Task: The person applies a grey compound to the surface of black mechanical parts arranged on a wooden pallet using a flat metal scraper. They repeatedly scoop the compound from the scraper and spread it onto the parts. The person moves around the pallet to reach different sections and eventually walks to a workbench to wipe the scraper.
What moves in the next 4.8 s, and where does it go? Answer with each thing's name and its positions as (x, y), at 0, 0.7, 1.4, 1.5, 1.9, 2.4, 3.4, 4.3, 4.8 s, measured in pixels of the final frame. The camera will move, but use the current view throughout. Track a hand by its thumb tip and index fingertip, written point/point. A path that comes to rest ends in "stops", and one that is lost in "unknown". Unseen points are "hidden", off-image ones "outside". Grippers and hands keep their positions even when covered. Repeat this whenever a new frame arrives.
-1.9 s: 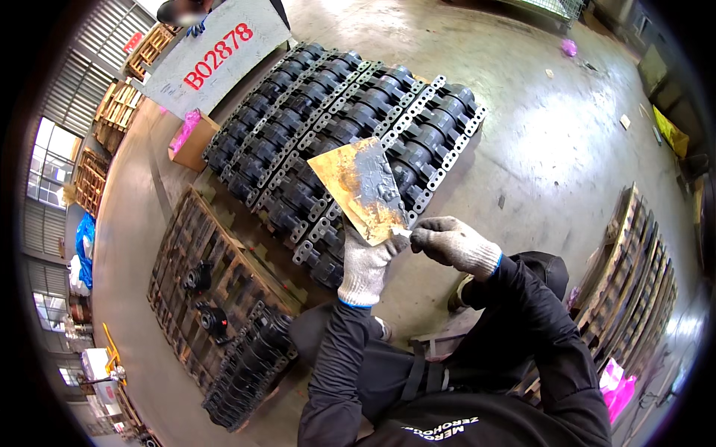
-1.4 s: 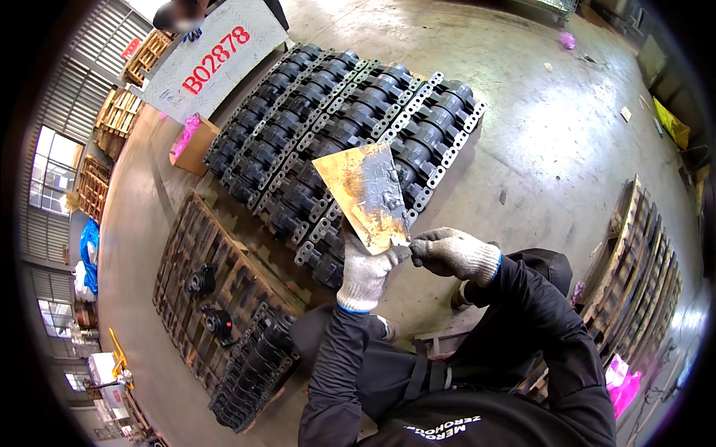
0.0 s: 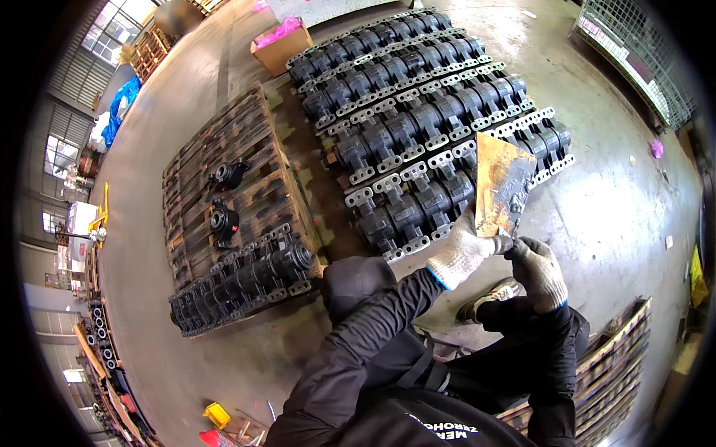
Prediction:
flat yellow-brown board smeared with grey compound: (501, 184) (507, 202) (492, 195) (495, 197) (497, 199) (497, 201) (488, 198) (498, 198) (495, 198)
small metal scraper blade: (508, 237) (506, 256) (497, 252) (492, 252) (497, 248) (499, 239) (492, 241) (497, 239) (504, 236)
left hand: (503, 234)/(495, 199) (505, 260)/(500, 216) (490, 254)/(488, 212) (493, 257)/(495, 213) (494, 255)/(495, 217) (495, 248)/(493, 218) (484, 245)/(486, 224) (489, 250)/(496, 221) (488, 238)/(494, 212)
right hand: (514, 247)/(509, 257) (514, 269)/(506, 278) (505, 261)/(498, 282) (502, 261)/(495, 279) (508, 257)/(502, 275) (510, 249)/(502, 265) (504, 250)/(492, 268) (511, 249)/(495, 256) (516, 247)/(501, 260)

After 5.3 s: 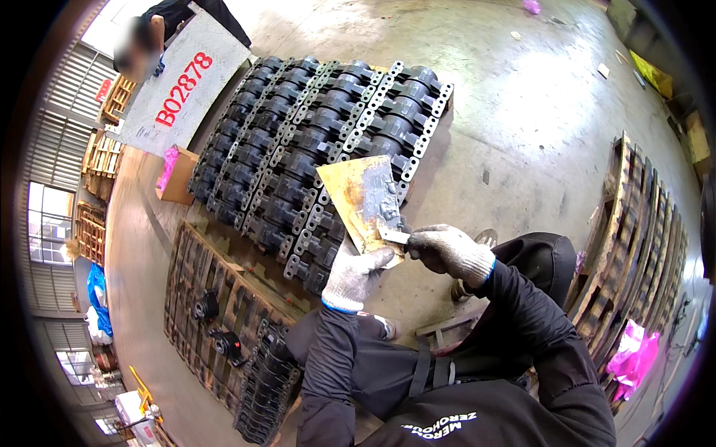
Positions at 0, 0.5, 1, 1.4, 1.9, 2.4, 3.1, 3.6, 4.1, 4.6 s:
flat yellow-brown board smeared with grey compound: (365, 202) (367, 205) (365, 206) (375, 205) (375, 207) (369, 204) (372, 205) (373, 203) (399, 203) (398, 208)
small metal scraper blade: (396, 236) (394, 235) (397, 229) (397, 236) (396, 238) (395, 222) (396, 232) (396, 222) (416, 228) (413, 237)
left hand: (389, 250)/(382, 212) (396, 241)/(386, 217) (399, 233)/(387, 218) (400, 245)/(391, 223) (400, 245)/(393, 225) (401, 229)/(388, 215) (403, 237)/(393, 220) (404, 231)/(398, 218) (408, 247)/(406, 217) (418, 258)/(414, 225)
right hand: (413, 238)/(413, 252) (416, 232)/(417, 248) (416, 242)/(409, 245) (418, 237)/(425, 253) (418, 234)/(423, 251) (412, 224)/(409, 238) (416, 228)/(421, 244) (417, 223)/(420, 238) (435, 227)/(435, 239) (431, 240)/(432, 250)

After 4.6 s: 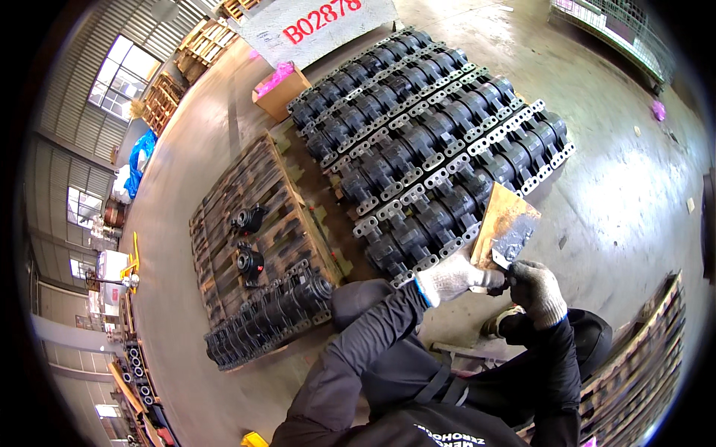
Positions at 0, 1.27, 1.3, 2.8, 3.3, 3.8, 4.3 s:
flat yellow-brown board smeared with grey compound: (505, 229) (479, 225) (479, 225) (488, 227) (489, 235) (484, 224) (482, 223)
small metal scraper blade: (501, 260) (491, 250) (491, 251) (493, 255) (499, 255) (504, 235) (493, 247)
left hand: (501, 280)/(508, 251) (484, 254)/(488, 247) (483, 253)/(487, 245) (491, 264)/(490, 255) (489, 267)/(489, 261) (490, 256)/(493, 248) (489, 254)/(492, 251)
right hand: (515, 271)/(511, 280) (509, 258)/(498, 267) (510, 257)/(498, 266) (512, 264)/(506, 275) (510, 259)/(501, 270) (519, 244)/(508, 253) (512, 252)/(507, 271)

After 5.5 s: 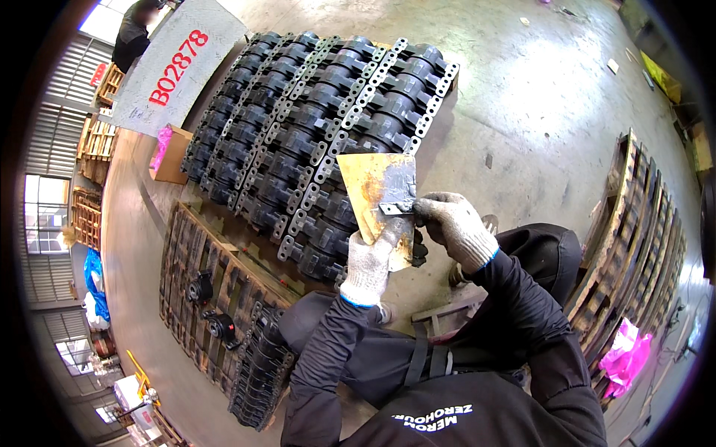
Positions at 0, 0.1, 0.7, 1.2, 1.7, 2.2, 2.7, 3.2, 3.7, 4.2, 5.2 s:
flat yellow-brown board smeared with grey compound: (381, 201) (382, 201) (379, 203) (371, 199) (347, 199) (323, 207) (323, 224) (332, 229) (338, 222) (327, 223) (381, 172)
small metal scraper blade: (396, 208) (397, 208) (398, 208) (414, 183) (608, 134) (578, 284) (582, 305) (575, 309) (568, 313) (559, 317) (584, 159)
left hand: (397, 226)/(403, 221) (396, 226)/(401, 219) (391, 230)/(398, 221) (375, 216)/(394, 219) (347, 211)/(364, 214) (318, 219)/(340, 220) (315, 239)/(336, 237) (324, 246)/(345, 242) (329, 239)/(348, 235) (318, 239)/(337, 235) (383, 193)/(407, 188)
right hand: (419, 202)/(414, 217) (420, 203)/(415, 217) (419, 201)/(419, 218) (432, 189)/(429, 208) (614, 159)/(603, 156) (581, 289)/(584, 289) (585, 310)/(584, 314) (571, 310)/(571, 313) (570, 313)/(573, 310) (556, 325)/(560, 325) (598, 187)/(589, 177)

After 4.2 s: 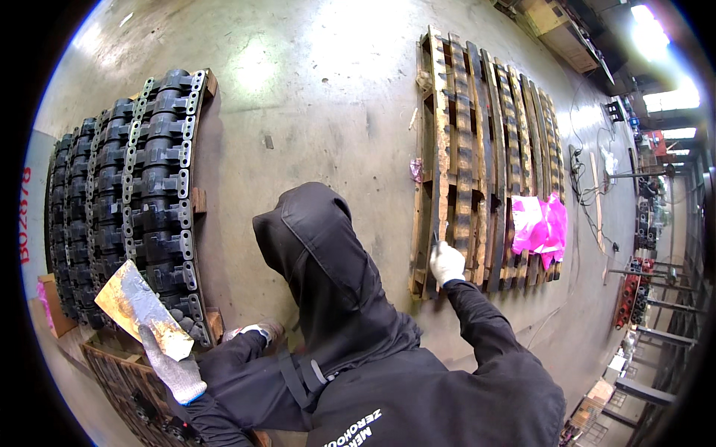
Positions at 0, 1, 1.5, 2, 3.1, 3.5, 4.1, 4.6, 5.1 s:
flat yellow-brown board smeared with grey compound: (141, 310) (130, 249) (123, 264) (144, 248) (147, 248) (156, 249) (151, 239) stops
small metal scraper blade: (435, 239) (293, 92) (141, 259) (172, 259) (166, 267) (172, 248) (177, 244) (180, 289) (179, 283)
left hand: (140, 329)/(157, 311) (137, 269)/(158, 247) (148, 287)/(136, 259) (157, 285)/(151, 244) (164, 277)/(156, 241) (160, 276)/(162, 248) (183, 277)/(165, 238) (204, 295)/(156, 243) (199, 283)/(156, 240)
right hand: (436, 249)/(441, 245) (324, 111)/(313, 107) (148, 234)/(158, 242) (177, 232)/(178, 239) (180, 257)/(174, 252) (188, 245)/(184, 246) (186, 242)/(187, 245) (188, 278)/(196, 281) (188, 269)/(193, 277)

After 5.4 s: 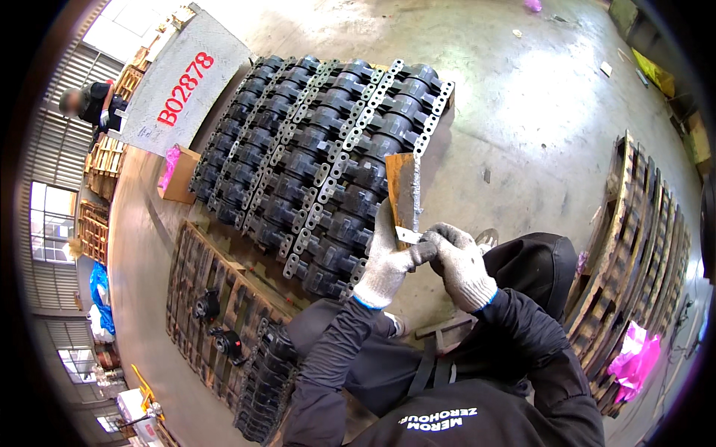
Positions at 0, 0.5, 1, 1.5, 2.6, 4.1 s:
flat yellow-brown board smeared with grey compound: (404, 197) (418, 200) (402, 193) (417, 210) (382, 196) (400, 195)
small metal scraper blade: (408, 236) (418, 220) (404, 236) (433, 196) (431, 199) (416, 210)
left hand: (434, 248)/(403, 195) (442, 254)/(414, 201) (423, 245)/(401, 200) (434, 262)/(409, 207) (407, 243)/(353, 196) (403, 241)/(358, 194)
right hand: (429, 236)/(421, 241) (440, 219)/(428, 225) (423, 232)/(418, 243) (451, 199)/(442, 213) (450, 205)/(443, 213) (434, 214)/(429, 223)

